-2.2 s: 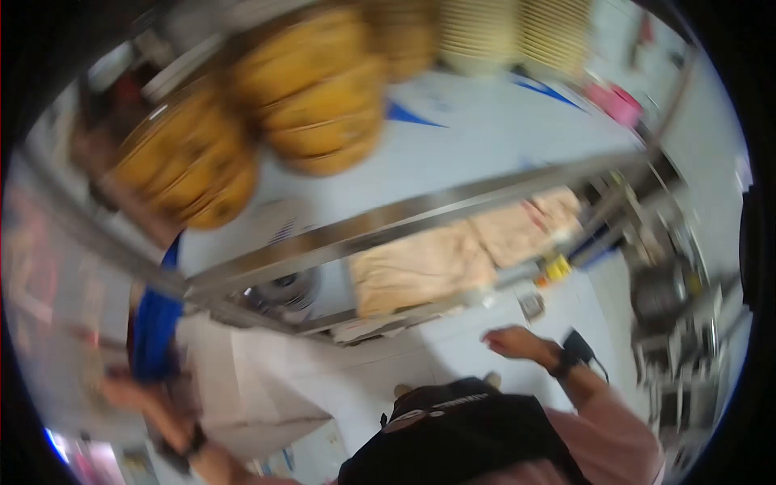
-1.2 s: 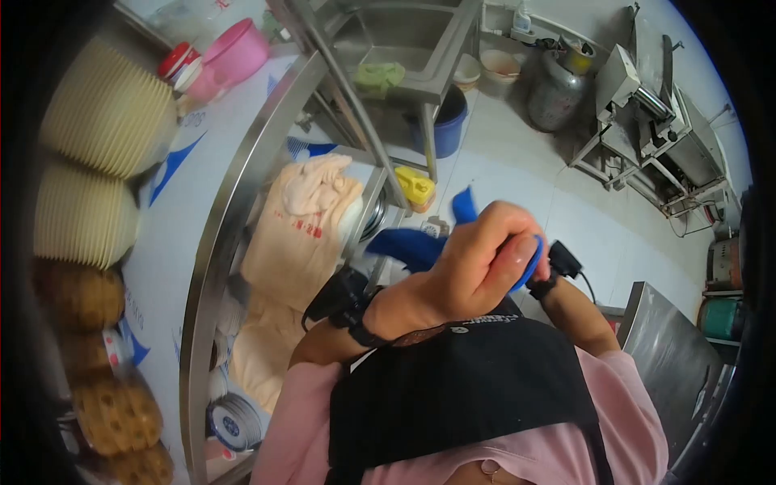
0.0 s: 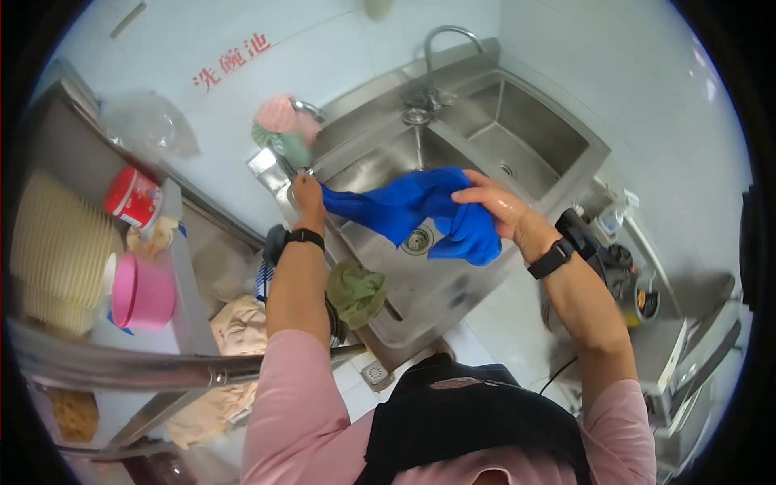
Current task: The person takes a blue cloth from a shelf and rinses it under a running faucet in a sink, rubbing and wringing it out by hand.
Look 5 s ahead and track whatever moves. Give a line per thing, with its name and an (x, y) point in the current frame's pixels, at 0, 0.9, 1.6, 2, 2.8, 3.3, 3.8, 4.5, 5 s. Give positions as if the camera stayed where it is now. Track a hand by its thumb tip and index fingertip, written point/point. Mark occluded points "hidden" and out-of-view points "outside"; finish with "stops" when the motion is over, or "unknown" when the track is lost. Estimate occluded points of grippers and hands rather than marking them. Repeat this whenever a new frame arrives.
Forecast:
blue cloth: (418, 209) (373, 186) (384, 180) (379, 181) (367, 176) (376, 172) (377, 182) (380, 178) (373, 196)
left hand: (309, 174)/(308, 172) (323, 184)/(311, 186) (366, 163)/(377, 164) (356, 160)/(367, 170) (343, 160)/(348, 163) (334, 164)/(329, 164) (339, 194)/(331, 190) (354, 182)/(367, 179) (345, 192)/(356, 182)
right hand: (455, 190)/(445, 183) (369, 154)/(365, 160) (380, 159)/(376, 167) (371, 160)/(370, 169) (370, 174)/(367, 167) (373, 146)/(370, 154) (387, 154)/(377, 152) (364, 145)/(361, 147) (377, 175)/(372, 183)

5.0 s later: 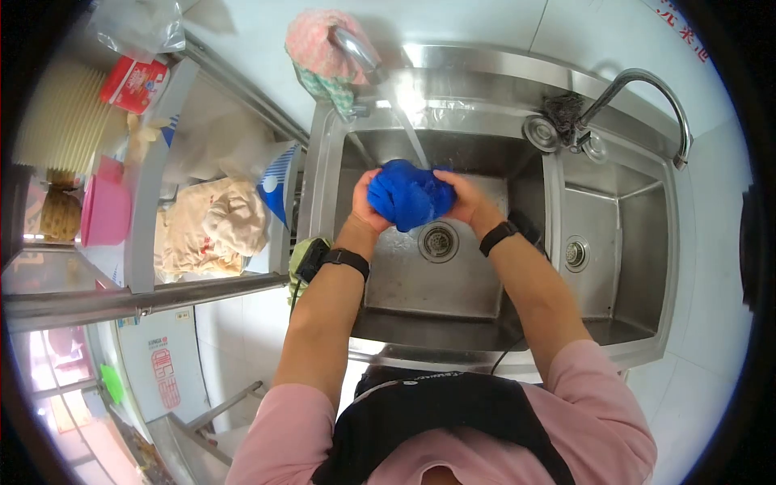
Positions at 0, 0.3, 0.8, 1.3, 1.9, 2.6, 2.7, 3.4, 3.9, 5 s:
blue cloth: (409, 195) (424, 186) (415, 189) (422, 188) (422, 185) (392, 225) (404, 214) (423, 223) (427, 213) (385, 250)
left hand: (379, 169)/(402, 166) (386, 177)/(397, 178) (382, 166)/(417, 162) (387, 190)/(379, 179) (385, 175)/(394, 174) (377, 195)/(396, 196) (384, 203)/(400, 206) (398, 210)/(407, 196) (367, 110)/(367, 115) (71, 217)/(51, 211)
right hand: (432, 175)/(422, 177) (442, 163)/(436, 160) (405, 213)/(412, 190) (463, 156)/(451, 160) (448, 162)/(440, 163) (406, 236)/(402, 226) (411, 214)/(413, 207) (451, 188)/(437, 188) (445, 205)/(444, 192) (404, 233)/(397, 205)

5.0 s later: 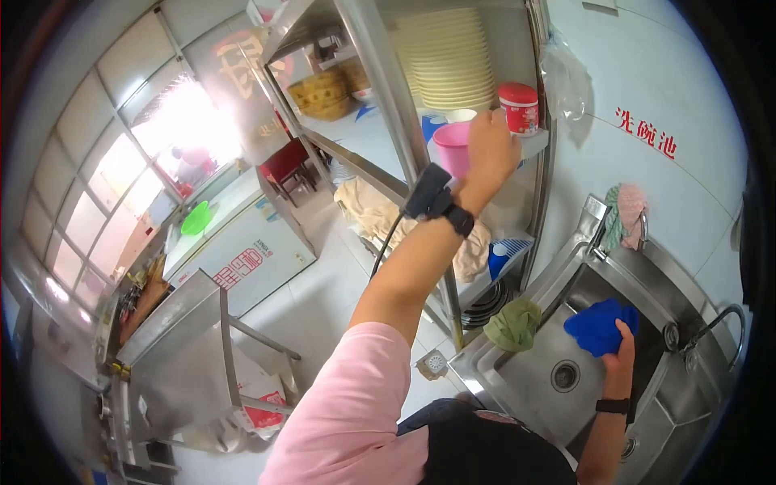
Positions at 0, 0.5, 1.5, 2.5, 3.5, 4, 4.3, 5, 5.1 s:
blue cloth: (599, 326) (610, 334) (612, 340) (606, 325) (612, 359) (616, 343) (609, 340) (588, 346) (590, 337)
left hand: (512, 137)/(503, 115) (498, 112)/(484, 112) (483, 120)/(469, 117) (561, 122)/(555, 125) (613, 337)/(615, 336) (598, 335)/(611, 348) (603, 318)/(608, 319) (589, 312)/(594, 324) (587, 308)/(593, 321)
right hand: (619, 319)/(618, 308) (636, 330)/(628, 322) (633, 339)/(628, 331) (629, 326)/(620, 314) (626, 356)/(622, 341) (638, 345)/(633, 332) (627, 349)/(626, 337) (610, 339)/(608, 337) (603, 335)/(602, 332)

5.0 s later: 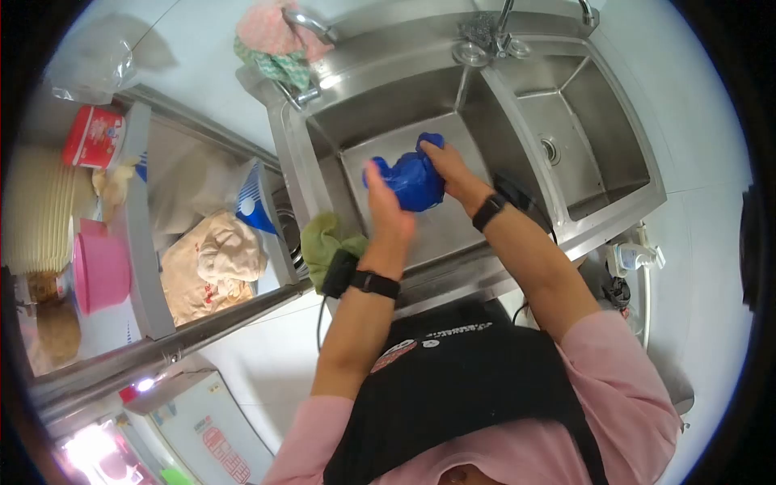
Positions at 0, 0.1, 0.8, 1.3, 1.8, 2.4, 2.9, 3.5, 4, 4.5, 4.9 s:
blue cloth: (410, 179) (400, 173) (418, 176) (404, 184) (431, 193) (467, 126) (442, 173) (432, 189) (427, 181) (425, 196) (435, 196)
left hand: (365, 165)/(386, 159) (358, 162)/(381, 158) (382, 166)/(394, 162) (396, 171)/(406, 169) (414, 173)/(421, 172) (390, 186)/(394, 180) (377, 148)/(406, 139) (414, 181)/(424, 170) (388, 175)/(408, 167) (396, 180)/(405, 176) (410, 185)/(414, 184)
right hand: (419, 142)/(414, 140) (410, 155)/(403, 151) (432, 144)/(418, 153) (407, 175)/(407, 167) (420, 163)/(423, 161) (494, 84)/(482, 69) (491, 182)/(474, 144) (431, 164)/(428, 157) (450, 156)/(442, 155) (431, 189)/(419, 173) (432, 160)/(429, 160)

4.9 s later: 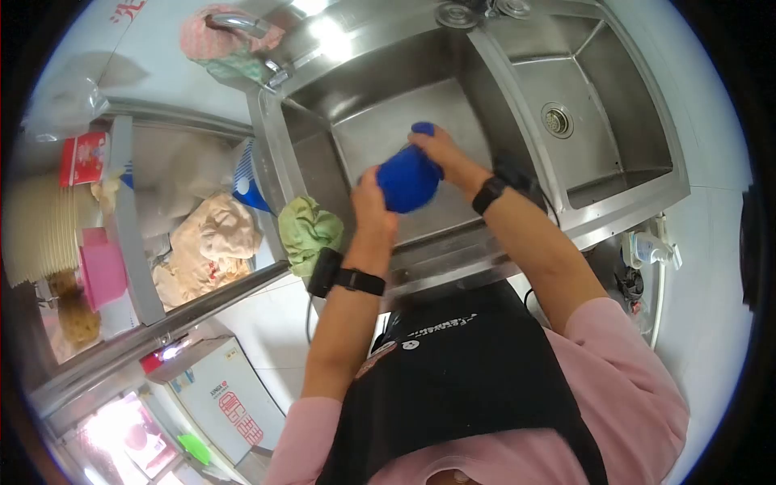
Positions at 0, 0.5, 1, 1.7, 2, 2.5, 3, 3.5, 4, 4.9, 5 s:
blue cloth: (409, 177) (386, 191) (376, 170) (393, 170) (361, 123) (335, 174) (329, 173) (352, 198) (363, 166) (373, 157) (395, 180)
left hand: (378, 166)/(385, 165) (367, 170)/(377, 167) (359, 161)/(373, 156) (347, 167)/(358, 161) (286, 157)/(294, 146) (281, 154)/(335, 129) (254, 148)/(285, 123) (321, 189)/(346, 160) (300, 148)/(313, 141) (353, 166)/(375, 156) (370, 167)/(386, 157)
right hand: (405, 137)/(405, 137) (383, 169)/(380, 161) (363, 183)/(370, 161) (403, 123)/(403, 125) (398, 54)/(395, 65) (268, 157)/(268, 141) (437, 224)/(413, 187) (408, 164)/(380, 139) (389, 152)/(380, 146) (355, 200)/(361, 191) (374, 155)/(383, 154)

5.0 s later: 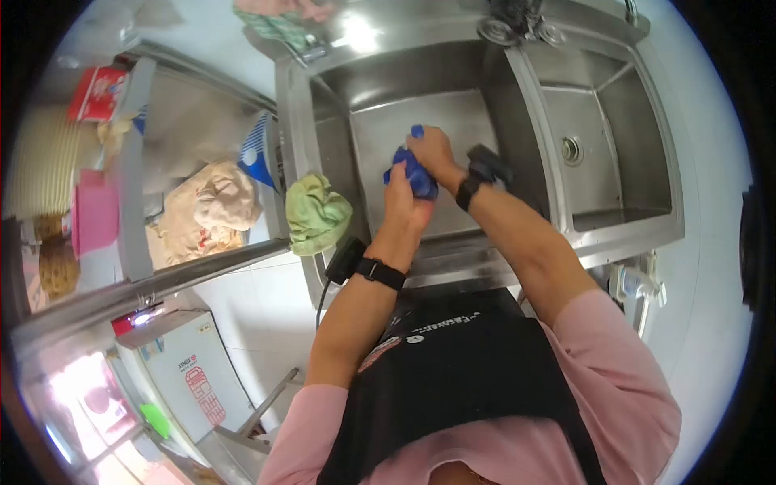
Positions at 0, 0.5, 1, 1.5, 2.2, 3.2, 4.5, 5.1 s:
blue cloth: (415, 173) (395, 139) (360, 153) (389, 128) (386, 126) (464, 100) (407, 146) (393, 141)
left hand: (393, 156)/(409, 151) (371, 131)/(392, 122) (144, 135)/(124, 136) (86, 192)/(86, 207) (61, 195)/(65, 197) (449, 88)/(440, 59) (379, 135)/(391, 133) (378, 145)/(382, 140)
right hand: (400, 145)/(407, 147) (397, 118)/(412, 113) (382, 127)/(361, 118) (406, 115)/(383, 103) (402, 112)/(381, 100) (472, 90)/(442, 73) (431, 119)/(426, 121) (378, 155)/(388, 143)

